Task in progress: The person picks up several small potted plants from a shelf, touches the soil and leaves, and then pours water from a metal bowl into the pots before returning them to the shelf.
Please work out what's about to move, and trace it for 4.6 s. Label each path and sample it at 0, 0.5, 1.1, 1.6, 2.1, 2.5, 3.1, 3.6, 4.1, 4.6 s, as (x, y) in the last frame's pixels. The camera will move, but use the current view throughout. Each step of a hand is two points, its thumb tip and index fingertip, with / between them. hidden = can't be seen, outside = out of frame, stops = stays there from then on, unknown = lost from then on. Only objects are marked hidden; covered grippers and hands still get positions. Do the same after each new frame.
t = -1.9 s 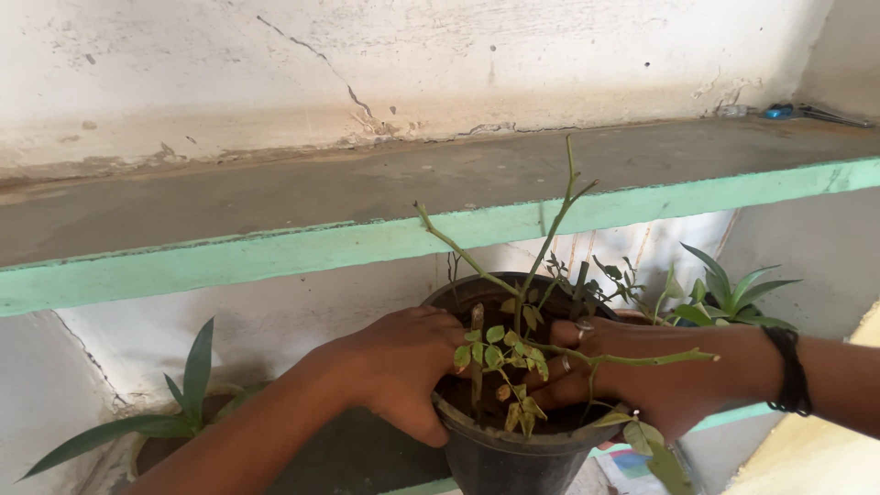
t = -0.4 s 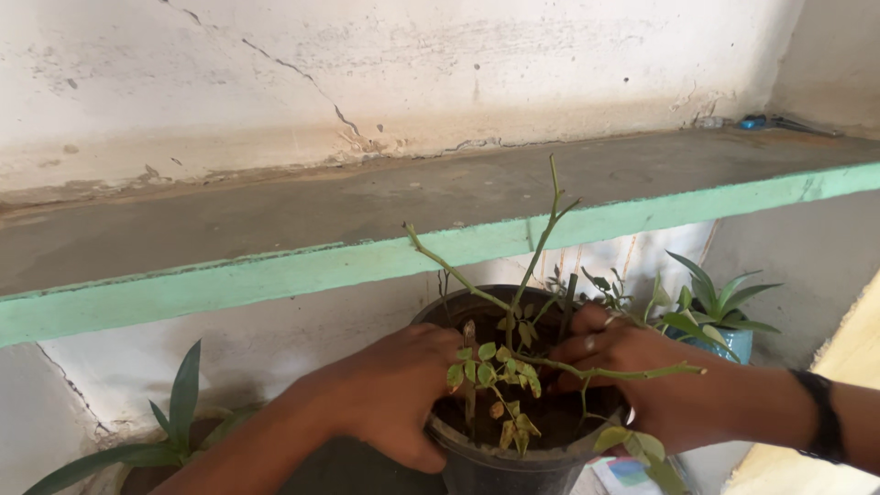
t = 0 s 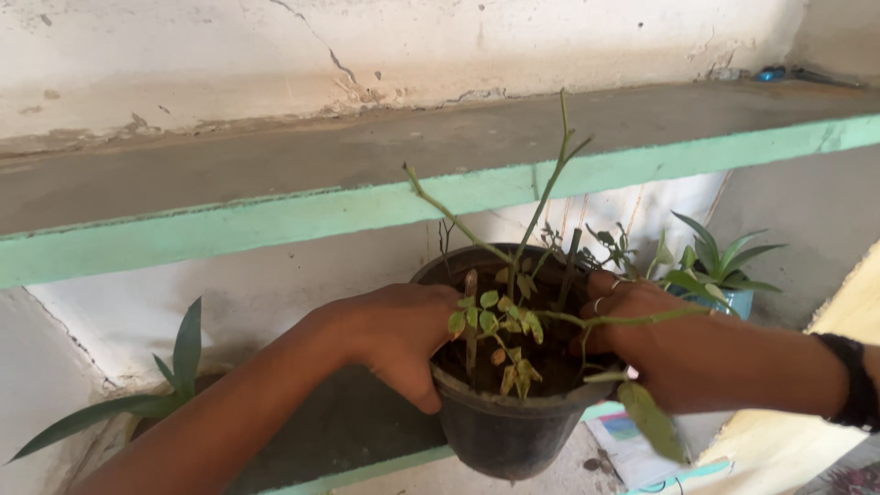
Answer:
left hand: (426, 405)/(460, 352) (426, 397)/(435, 354) (443, 410)/(450, 338) (443, 414)/(442, 341) (444, 423)/(445, 341) (437, 427)/(437, 348) (440, 424)/(440, 347) (445, 432)/(450, 358) (444, 430)/(463, 376) (433, 440)/(463, 351)
right hand: (620, 379)/(577, 359) (609, 399)/(562, 372) (612, 403)/(562, 360) (626, 369)/(598, 344) (628, 378)/(595, 344) (622, 373)/(575, 334) (623, 369)/(581, 340) (627, 386)/(583, 347) (615, 382)/(580, 355) (627, 374)/(565, 357)

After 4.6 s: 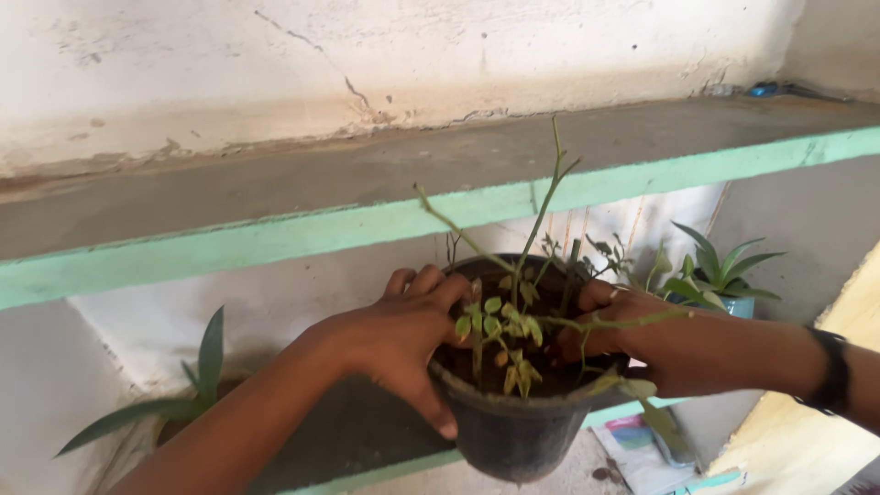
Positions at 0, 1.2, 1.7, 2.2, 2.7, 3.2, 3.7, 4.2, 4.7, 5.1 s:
left hand: (435, 435)/(466, 352) (474, 344)/(477, 333) (468, 332)/(479, 317) (465, 334)/(478, 320) (476, 347)/(492, 331) (495, 346)/(499, 322) (479, 368)/(478, 365) (459, 340)/(470, 356) (468, 357)/(481, 347) (468, 357)/(480, 357)
right hand: (624, 377)/(563, 360) (598, 328)/(579, 314) (568, 339)/(546, 323) (564, 336)/(564, 324) (576, 342)/(570, 335) (574, 363)/(583, 351) (560, 371)/(570, 355) (556, 347)/(572, 332) (559, 381)/(541, 369) (562, 371)/(550, 357)

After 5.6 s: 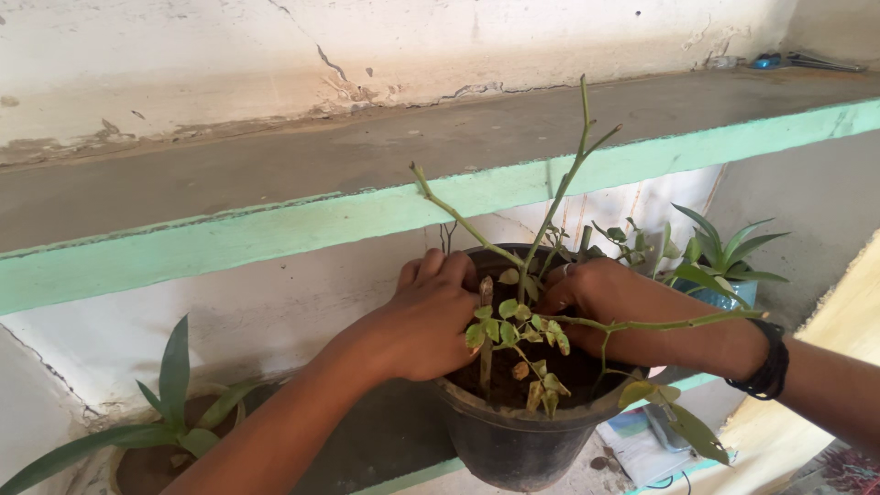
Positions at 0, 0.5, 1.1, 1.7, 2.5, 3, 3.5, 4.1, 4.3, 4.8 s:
left hand: (470, 349)/(465, 329) (469, 351)/(474, 307) (471, 351)/(469, 320) (482, 338)/(479, 309) (470, 337)/(474, 322) (470, 340)/(479, 317) (442, 341)/(456, 349) (449, 324)/(464, 317) (457, 331)/(471, 292) (473, 339)/(496, 301)
right hand: (570, 337)/(547, 331) (550, 351)/(544, 326) (556, 354)/(554, 339) (578, 358)/(564, 353) (559, 356)/(544, 365) (585, 367)/(578, 356) (603, 336)/(571, 331) (607, 330)/(557, 324) (605, 346)/(574, 339) (591, 339)/(575, 331)

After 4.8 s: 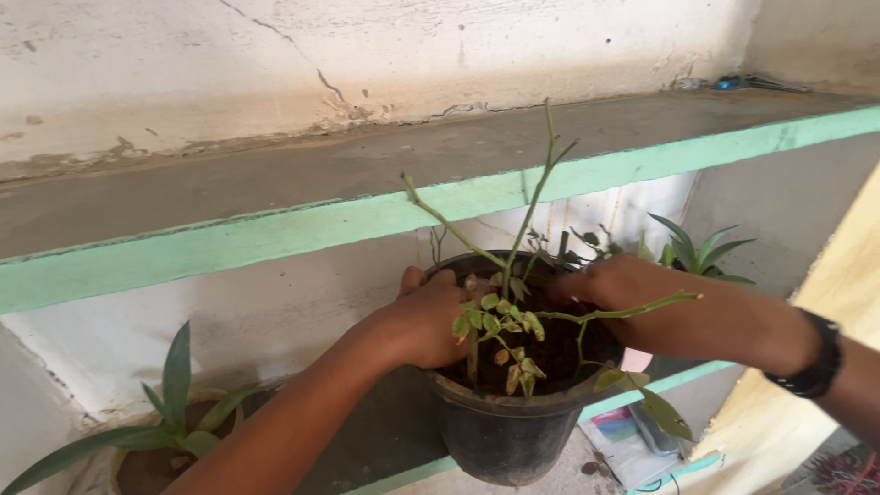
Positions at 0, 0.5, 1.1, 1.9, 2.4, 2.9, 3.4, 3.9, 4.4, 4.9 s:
left hand: (462, 340)/(483, 305) (500, 338)/(525, 307) (505, 337)/(531, 311) (472, 320)/(482, 238) (454, 331)/(471, 318) (452, 330)/(464, 320) (459, 338)/(465, 324) (454, 329)/(460, 315) (445, 331)/(444, 313) (433, 329)/(410, 294)
right hand: (566, 332)/(552, 326) (603, 326)/(573, 296) (604, 332)/(569, 296) (601, 327)/(562, 273) (592, 324)/(567, 298) (561, 325)/(552, 307) (553, 326)/(540, 302) (554, 332)/(545, 309) (565, 319)/(550, 303) (604, 330)/(572, 305)

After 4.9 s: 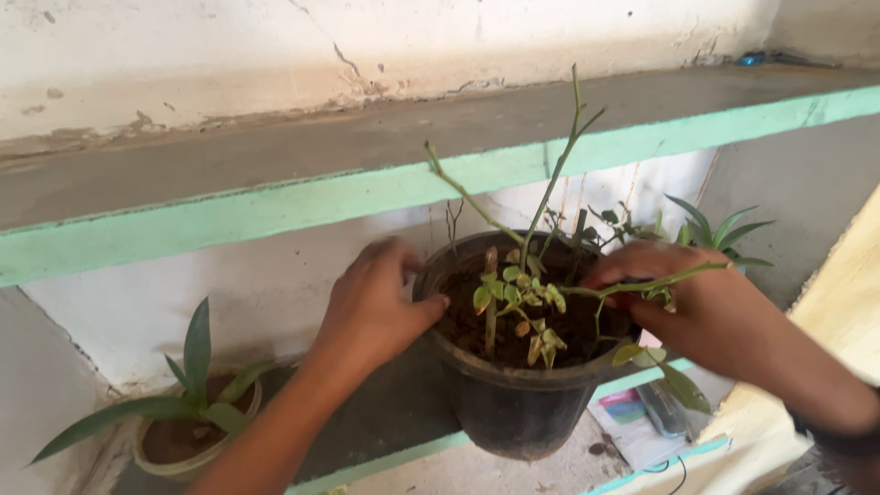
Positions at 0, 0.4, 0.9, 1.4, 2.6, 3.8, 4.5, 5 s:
black plastic pot with a thin-stemmed plant: (524, 344) (520, 349) (581, 420) outside (488, 483) (483, 465) stops
left hand: (443, 307)/(420, 272) (442, 305)/(426, 319) (481, 359)/(477, 360) (575, 467)/(559, 466) (436, 467)/(431, 457) (427, 446)/(417, 422) (426, 433)/(414, 431) (426, 438)/(416, 434)
right hand: (617, 310)/(584, 285) (652, 297)/(641, 282) (738, 337)/(700, 344) outside/(878, 479) (553, 475)/(568, 453) (540, 443)/(554, 432) outside outside

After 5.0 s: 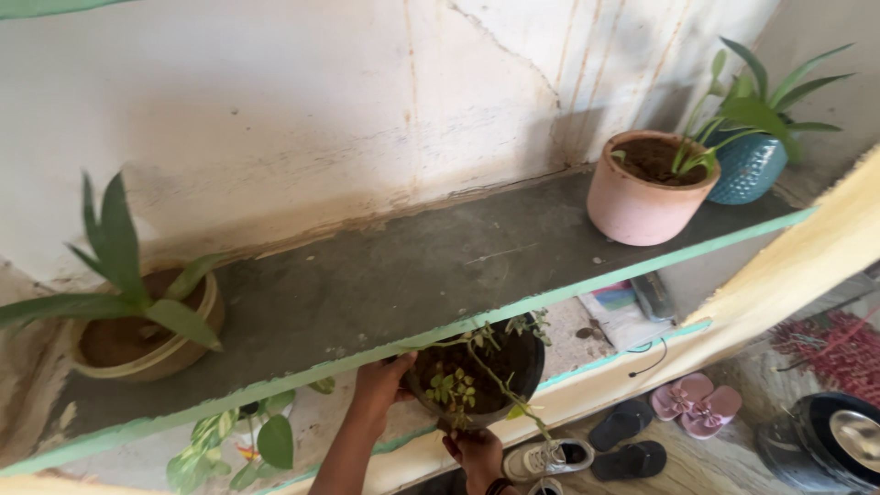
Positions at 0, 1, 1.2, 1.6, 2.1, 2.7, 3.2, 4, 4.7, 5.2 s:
left hand: (413, 350)/(402, 346) (420, 368)/(423, 353) (416, 373)/(424, 363) (420, 365)/(426, 356) (431, 351)/(428, 349) (435, 369)/(438, 365) (433, 363)/(431, 351) (53, 388)/(67, 367) (93, 351)/(108, 340) (109, 363)/(119, 347)
right hand: (459, 434)/(459, 429) (588, 360)/(590, 351) (597, 336)/(593, 323) (554, 349)/(548, 341) (524, 340)/(517, 330) (512, 363)/(504, 357) (511, 348)/(509, 325) (146, 340)/(137, 334) (157, 315)/(147, 311) (154, 325)/(139, 315)

